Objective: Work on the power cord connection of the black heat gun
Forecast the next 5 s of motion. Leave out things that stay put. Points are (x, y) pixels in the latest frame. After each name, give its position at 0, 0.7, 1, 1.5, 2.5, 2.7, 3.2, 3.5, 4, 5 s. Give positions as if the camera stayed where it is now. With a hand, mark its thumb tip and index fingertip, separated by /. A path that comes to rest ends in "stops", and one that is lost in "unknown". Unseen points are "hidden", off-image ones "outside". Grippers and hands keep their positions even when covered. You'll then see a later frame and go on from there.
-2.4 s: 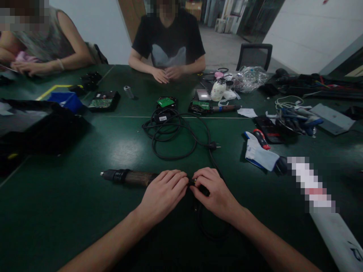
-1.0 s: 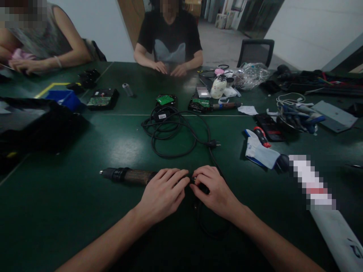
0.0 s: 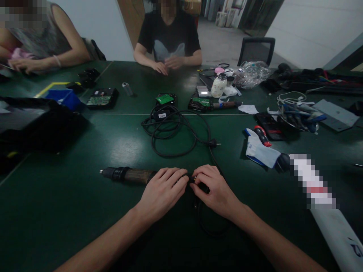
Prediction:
black heat gun with brown grip: (144, 176) (144, 176) (144, 176) (144, 177) (144, 177) (144, 176) (132, 175) (108, 168) (54, 169) hidden
black power cord: (210, 153) (210, 153) (210, 153) (210, 153) (210, 153) (210, 153) (213, 154) (208, 160) (186, 161) hidden
left hand: (185, 184)/(188, 179) (186, 185)/(189, 179) (185, 185)/(189, 178) (185, 184)/(188, 179) (186, 185)/(189, 179) (186, 185)/(188, 180) (176, 178)/(177, 174) (153, 159)/(151, 158) (103, 141)/(91, 141) unknown
right hand: (193, 184)/(197, 189) (193, 184)/(197, 188) (193, 184)/(197, 188) (193, 184)/(197, 188) (193, 184)/(197, 188) (191, 186)/(194, 188) (205, 179)/(202, 182) (221, 162)/(217, 168) (218, 161)/(214, 166) (216, 162)/(213, 168)

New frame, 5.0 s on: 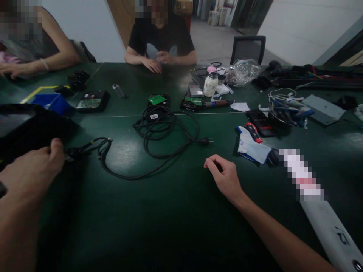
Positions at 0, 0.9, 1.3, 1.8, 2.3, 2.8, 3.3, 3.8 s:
black heat gun with brown grip: hidden hidden (159, 177) (184, 194) (199, 182) (209, 170) stops
black power cord: hidden hidden (178, 150) (186, 152) stops
right hand: (207, 160)/(205, 166) (206, 160)/(204, 167) (198, 182)/(194, 181) (183, 210)/(181, 180) (195, 193)/(192, 170) (210, 164)/(202, 164) (213, 160)/(206, 161) (212, 160)/(205, 161)

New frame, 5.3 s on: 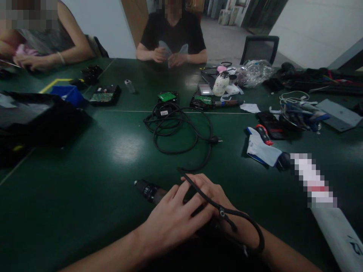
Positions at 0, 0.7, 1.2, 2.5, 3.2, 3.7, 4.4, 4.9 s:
black heat gun with brown grip: (176, 208) (160, 194) (128, 163) (141, 172) (144, 174) (143, 174) (151, 169) (154, 167)
black power cord: hidden (207, 162) (220, 164) (223, 171) (218, 169) (207, 168) (224, 160) (224, 154)
left hand: (203, 228)/(212, 201) (183, 219)/(195, 195) (159, 166)/(161, 149) (173, 177)/(178, 159) (176, 184)/(186, 164) (177, 183)/(185, 162) (190, 171)/(190, 158) (193, 173)/(192, 164)

